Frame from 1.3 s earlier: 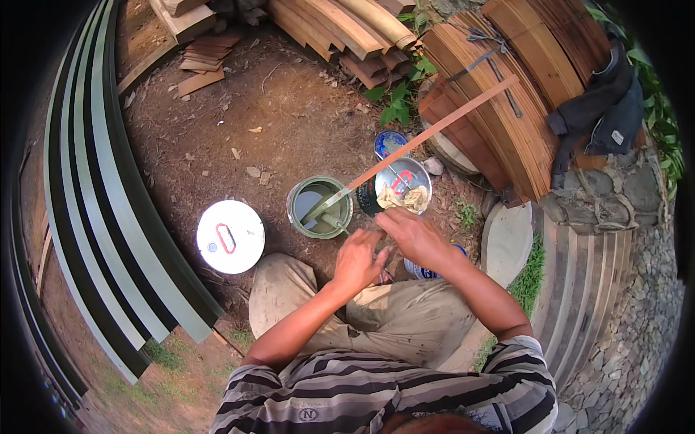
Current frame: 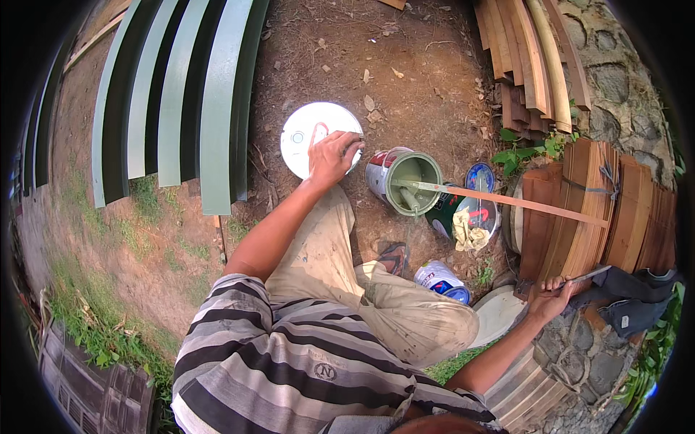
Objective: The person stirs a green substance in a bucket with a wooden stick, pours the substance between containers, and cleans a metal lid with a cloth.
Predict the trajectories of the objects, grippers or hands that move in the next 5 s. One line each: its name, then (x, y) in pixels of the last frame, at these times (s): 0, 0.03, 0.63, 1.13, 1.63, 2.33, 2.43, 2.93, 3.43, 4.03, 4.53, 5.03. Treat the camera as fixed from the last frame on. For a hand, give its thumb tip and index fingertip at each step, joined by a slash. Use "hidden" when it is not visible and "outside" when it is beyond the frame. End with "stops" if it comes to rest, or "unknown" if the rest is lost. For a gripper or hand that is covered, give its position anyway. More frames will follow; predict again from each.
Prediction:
flat dark metal chisel: (579, 279) (576, 275) (402, 154) (380, 159) (414, 159) (388, 166) (388, 166) (387, 163) (374, 159) (407, 137) (422, 152) (406, 157)
right hand: (571, 282)/(568, 276) (568, 283)/(564, 277) (395, 185)/(402, 181) (379, 177)/(387, 180) (398, 190)/(396, 189) (382, 192)/(383, 194) unknown

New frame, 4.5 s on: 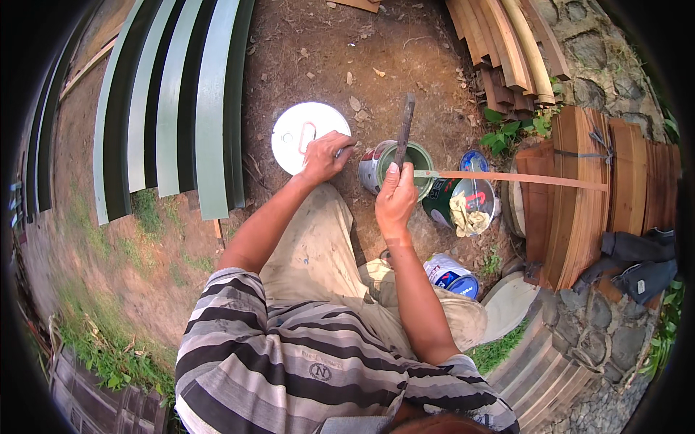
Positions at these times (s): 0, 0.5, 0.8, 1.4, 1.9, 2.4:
flat dark metal chisel: (403, 137) (388, 145) (382, 145) (386, 127) (363, 148) (374, 139)
right hand: (392, 164)/(391, 169) (381, 172)/(381, 177) (377, 171)/(379, 174) (376, 161)/(380, 159) (368, 172)/(375, 177) (369, 169)/(377, 171)

